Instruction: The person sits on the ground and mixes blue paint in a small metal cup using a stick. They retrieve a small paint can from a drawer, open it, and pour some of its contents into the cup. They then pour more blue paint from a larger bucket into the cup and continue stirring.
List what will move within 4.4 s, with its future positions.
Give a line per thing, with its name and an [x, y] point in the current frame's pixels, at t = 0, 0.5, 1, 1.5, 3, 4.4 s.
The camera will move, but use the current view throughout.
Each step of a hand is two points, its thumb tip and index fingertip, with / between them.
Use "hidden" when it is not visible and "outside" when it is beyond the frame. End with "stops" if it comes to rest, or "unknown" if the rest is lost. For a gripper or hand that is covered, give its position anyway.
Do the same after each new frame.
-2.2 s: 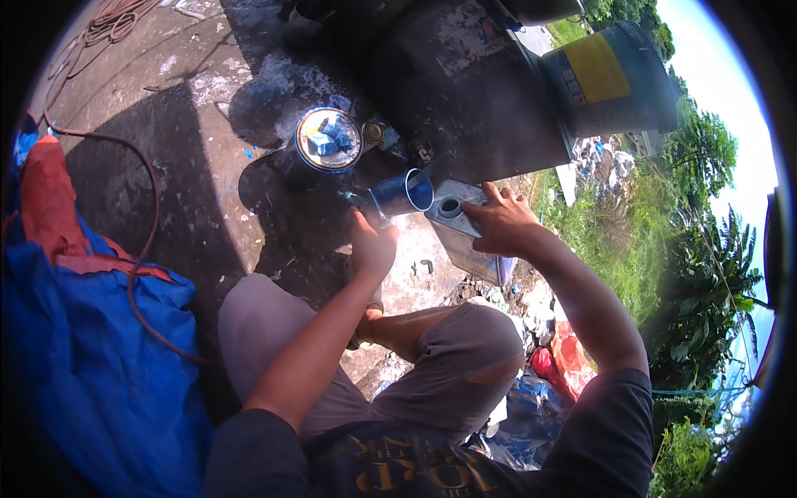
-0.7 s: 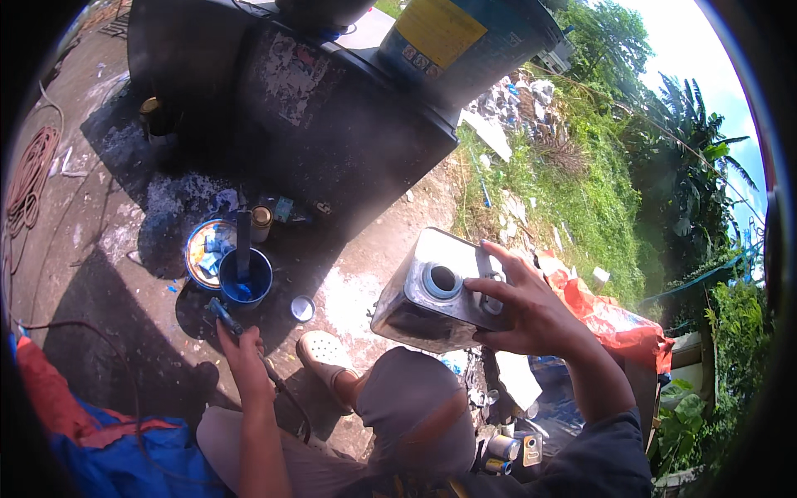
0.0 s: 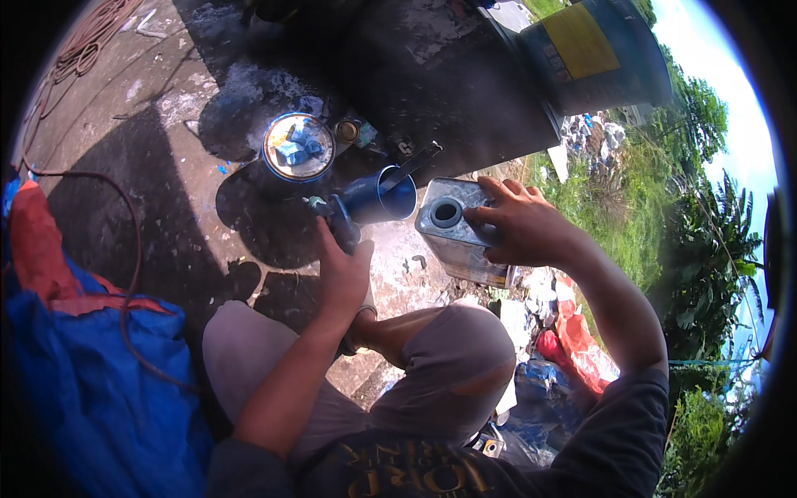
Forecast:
spray gun with metal paint cup: [366, 203] [375, 202] [384, 206] [385, 210] [386, 213] [327, 192]
rectangular metal thinner can: [467, 233] [473, 232] [487, 236] [493, 238] [495, 242] [408, 189]
flat stirring stick: [412, 166] [424, 163] [440, 168] [440, 173] [438, 177] [340, 155]
left hand: [367, 241]/[320, 219] [373, 245]/[325, 220] [384, 248]/[334, 219] [390, 251]/[340, 222] [392, 254]/[344, 225] [317, 236]/[288, 214]
right hand: [496, 250]/[470, 217] [492, 240]/[471, 210] [494, 243]/[474, 215] [490, 241]/[475, 215] [483, 242]/[468, 215] [415, 203]/[430, 166]

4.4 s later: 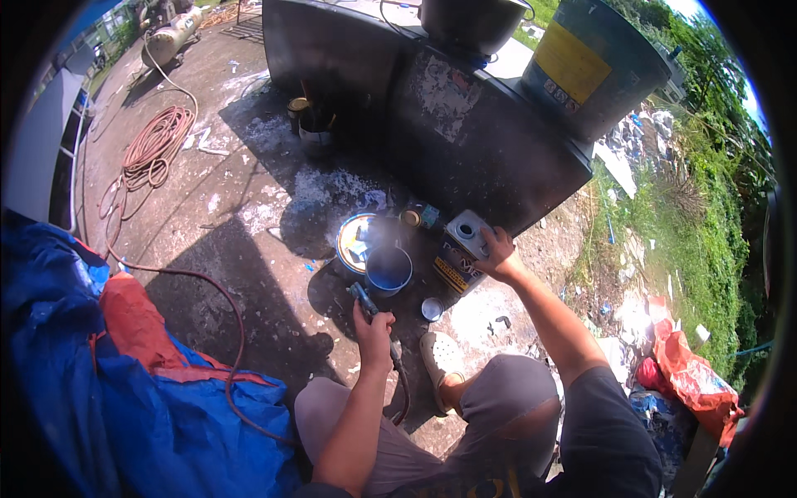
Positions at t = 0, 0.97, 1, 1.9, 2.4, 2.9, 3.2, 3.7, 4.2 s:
spray gun with metal paint cup: [384, 276] [361, 287] [359, 289] [356, 290] [354, 292] [350, 292] [345, 291] [349, 289] [351, 290]
flat stirring stick: [387, 242] [360, 268] [358, 273] [341, 279] [335, 297] [340, 294] [334, 291] [346, 278] [339, 296]
left hand: [380, 316]/[355, 300] [368, 330]/[343, 313] [366, 329]/[342, 312] [364, 326]/[345, 311] [365, 324]/[340, 312] [359, 326]/[337, 314] [357, 327]/[335, 315] [353, 326]/[338, 325] [360, 326]/[352, 320]
right hand: [471, 264]/[476, 225] [353, 260]/[355, 246] [351, 265]/[354, 254] [351, 279]/[346, 273] [342, 295]/[332, 282] [353, 296]/[348, 288] [349, 290]/[345, 281] [354, 272]/[352, 267] [345, 293]/[343, 286]

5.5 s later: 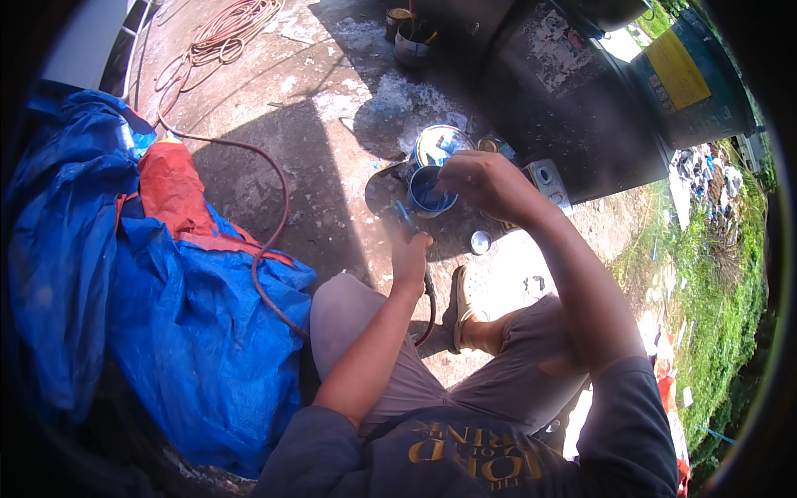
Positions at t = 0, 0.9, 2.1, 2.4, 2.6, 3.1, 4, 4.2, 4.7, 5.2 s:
flat stirring stick: [438, 184] [448, 169] [436, 186] [443, 186] [435, 187] [451, 167] [442, 151] [442, 149] [450, 158] [437, 187]
left hand: [427, 233]/[416, 227] [425, 226]/[408, 223] [423, 236]/[412, 230] [427, 237]/[417, 230] [428, 237]/[418, 230] [430, 231]/[414, 226] [410, 226]/[415, 234] [410, 227]/[414, 235] [413, 231]/[412, 234] [424, 233]/[420, 230]
right hand: [452, 182]/[449, 177] [469, 155]/[467, 154] [443, 186]/[445, 180] [448, 184]/[449, 179] [446, 186]/[445, 180] [462, 164]/[459, 159] [479, 130]/[476, 129] [480, 127]/[477, 127] [474, 139]/[472, 136] [448, 180]/[447, 176]

